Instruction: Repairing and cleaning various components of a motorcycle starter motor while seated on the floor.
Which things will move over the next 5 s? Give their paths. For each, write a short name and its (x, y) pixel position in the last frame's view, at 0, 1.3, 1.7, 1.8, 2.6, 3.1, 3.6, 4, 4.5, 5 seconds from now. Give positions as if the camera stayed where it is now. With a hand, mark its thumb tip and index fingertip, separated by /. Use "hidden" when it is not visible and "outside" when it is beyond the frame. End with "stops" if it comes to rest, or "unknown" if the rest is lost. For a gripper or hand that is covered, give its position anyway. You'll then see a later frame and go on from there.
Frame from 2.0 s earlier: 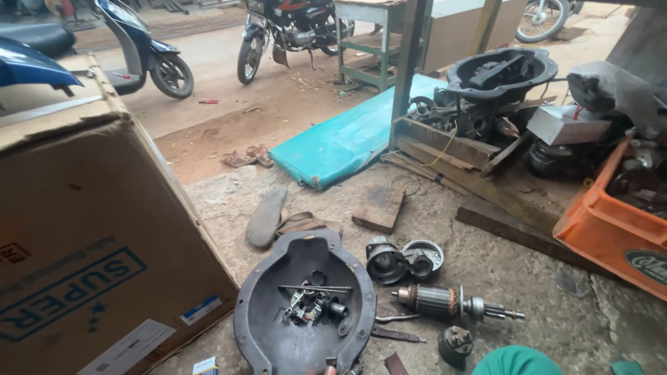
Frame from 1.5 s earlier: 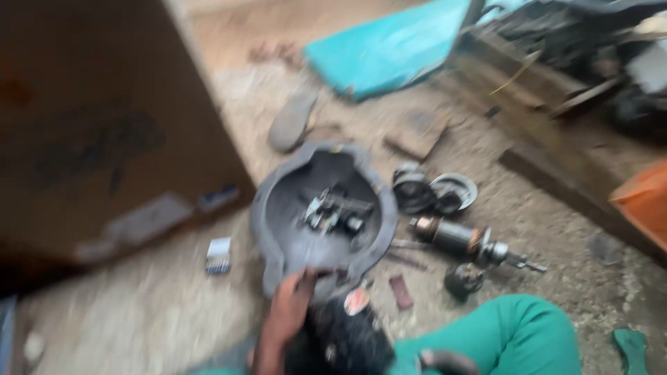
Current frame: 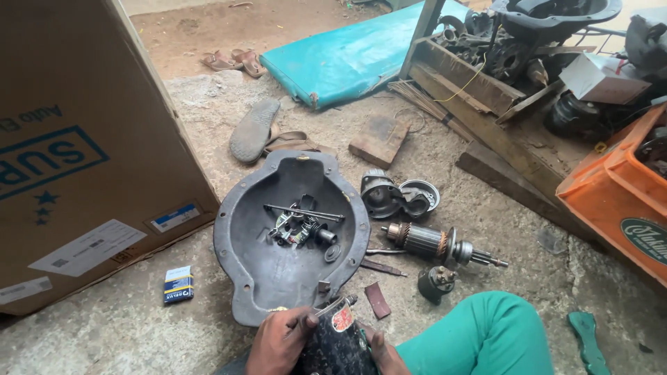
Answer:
black cylindrical starter motor housing: (336, 344) (323, 339) (327, 328) (336, 329) (344, 339) (368, 340) (448, 296) (446, 278) (356, 283) (223, 294)
left hand: (314, 312)/(310, 323) (285, 322)/(286, 325) (322, 334)/(310, 313) (334, 338)/(311, 316) (320, 332)/(327, 325) (315, 346)/(285, 266) (260, 299)/(249, 268) (296, 296)/(280, 267) (380, 344)/(317, 267) (240, 351)/(188, 294)
right hand: (381, 336)/(354, 324) (353, 307)/(334, 305) unknown

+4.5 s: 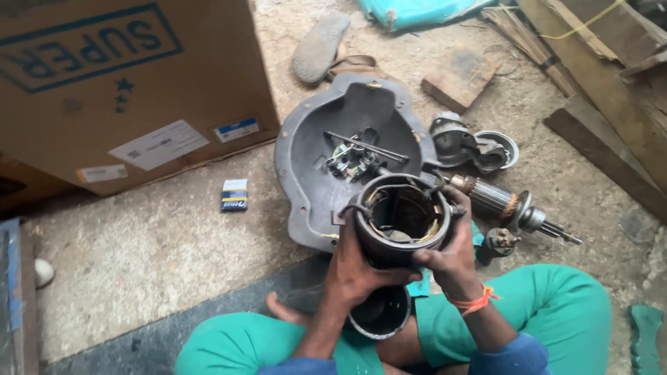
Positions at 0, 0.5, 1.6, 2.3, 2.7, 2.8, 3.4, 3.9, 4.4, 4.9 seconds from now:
black cylindrical starter motor housing: (402, 221) (269, 202) (212, 230) (208, 241) stops
starter solenoid with terminal studs: (497, 245) (497, 245) (497, 245) (490, 236) (496, 202) (468, 209) (326, 236) (318, 253) (325, 259) (338, 264)
teal cleaning rag: (421, 279) (421, 279) (421, 279) (421, 279) (421, 279) (421, 279) (428, 213) (392, 251) (370, 260) (415, 257)
left hand: (416, 283)/(364, 197) (278, 258)/(236, 196) (192, 268)/(193, 245) (171, 240)/(169, 249) (232, 218)/(229, 201) (301, 236)/(306, 192) (288, 216)/(310, 215) (287, 219)/(316, 223) (300, 221)/(328, 229) (309, 223)/(337, 236)
right hand: (424, 246)/(443, 185) (280, 254)/(295, 163) (222, 233)/(243, 221) (471, 249)/(481, 226) (470, 223)/(486, 190) (438, 238)/(449, 190) (414, 264)/(406, 251) (406, 249)/(403, 231) (381, 277)/(368, 261) (423, 308)/(403, 293)

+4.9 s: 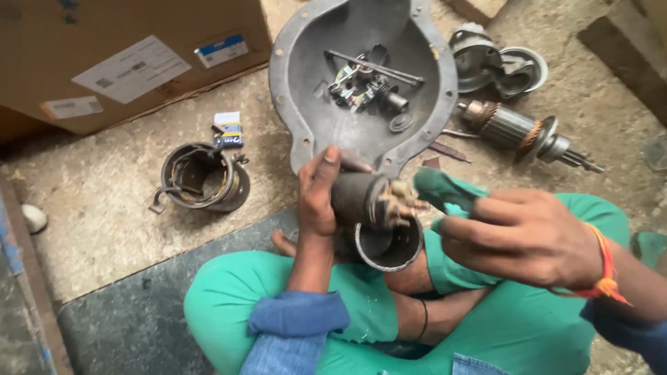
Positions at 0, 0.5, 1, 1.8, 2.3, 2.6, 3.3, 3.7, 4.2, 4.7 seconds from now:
starter solenoid with terminal studs: (369, 200) (323, 173) (423, 206) (354, 178) (382, 169) (375, 164) (373, 146) (363, 146) (360, 137) (364, 141)
teal cleaning rag: (446, 194) (471, 201) (448, 190) stops
green wire brush: (651, 248) (651, 248) (651, 248) outside outside (441, 163) (435, 172) (429, 159) (418, 157) (418, 156)
left hand: (324, 149)/(358, 166) (283, 149)/(316, 144) (396, 217)/(382, 152) (378, 206)/(353, 157) (407, 196)/(385, 146) (397, 195)/(382, 146) (391, 177)/(363, 130) (392, 172)/(360, 132) (386, 164)/(354, 133) (389, 163)/(360, 130)
right hand: (468, 254)/(446, 237) (487, 189)/(484, 154) (415, 240)/(433, 167) (657, 224)/outside (646, 237)/(650, 228) (469, 208)/(444, 156) (449, 207)/(462, 159) (437, 195)/(448, 159) (426, 192)/(437, 151) (429, 184)/(433, 145)

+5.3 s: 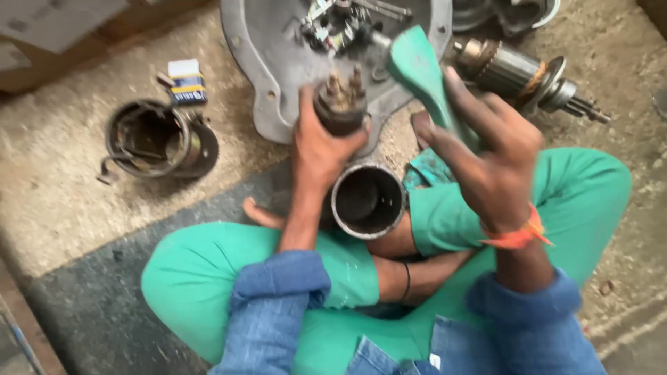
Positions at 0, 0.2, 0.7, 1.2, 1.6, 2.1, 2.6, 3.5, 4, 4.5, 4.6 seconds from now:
starter solenoid with terminal studs: (340, 105) (338, 103) (343, 108) (346, 116) (355, 110) (348, 121) (345, 114) (345, 117) (358, 111) (383, 132) (388, 134)
green wire brush: (432, 87) (403, 93) (403, 100) (408, 97) (414, 60) (540, 102) (514, 126) stops
dirty toothbrush: (447, 76) (447, 76) (447, 76) (447, 76) (447, 76) (447, 76) (440, 74) (387, 159) (367, 85) (402, 124) (410, 130)
left hand: (369, 128)/(330, 86) (365, 132)/(335, 86) (367, 138)/(334, 85) (371, 138)/(340, 87) (371, 148)/(344, 92) (373, 147)/(340, 94) (372, 145)/(339, 92) (368, 139)/(339, 91) (378, 131)/(348, 86) (397, 136)/(370, 97) (401, 143)/(378, 100)
right hand: (418, 141)/(443, 84) (415, 152)/(419, 96) (427, 133)/(426, 73) (438, 127)/(432, 61) (451, 113)/(444, 88) (528, 122)/(549, 93) (444, 81)/(437, 61) (417, 215)/(399, 160) (403, 158)/(373, 95) (430, 202)/(413, 138) (432, 207)/(420, 147)

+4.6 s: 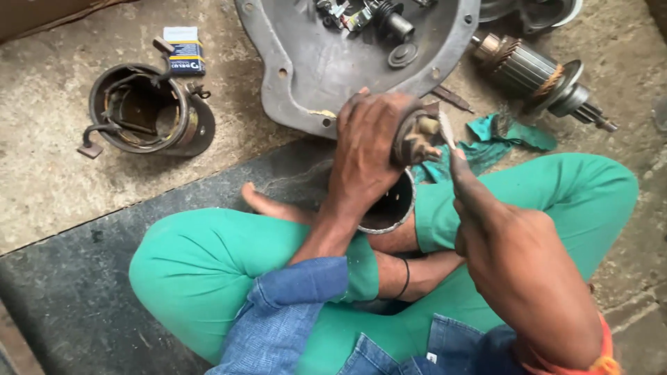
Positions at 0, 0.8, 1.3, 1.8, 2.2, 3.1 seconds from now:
starter solenoid with terminal studs: (416, 135) (404, 127) (393, 120) (382, 117) (386, 120) (377, 121)
dirty toothbrush: (449, 135) (516, 121) (484, 141) (450, 177) (434, 177) (437, 182)
left hand: (428, 145)/(411, 97) (414, 148)/(382, 91) (403, 147)/(388, 90) (406, 139)/(374, 90) (406, 139)/(375, 90) (409, 142)/(364, 90)
right hand: (464, 220)/(456, 154) (462, 213)/(461, 145) (459, 216)/(452, 157) (444, 237)/(438, 178) (418, 236)/(417, 186) (423, 239)/(417, 190)

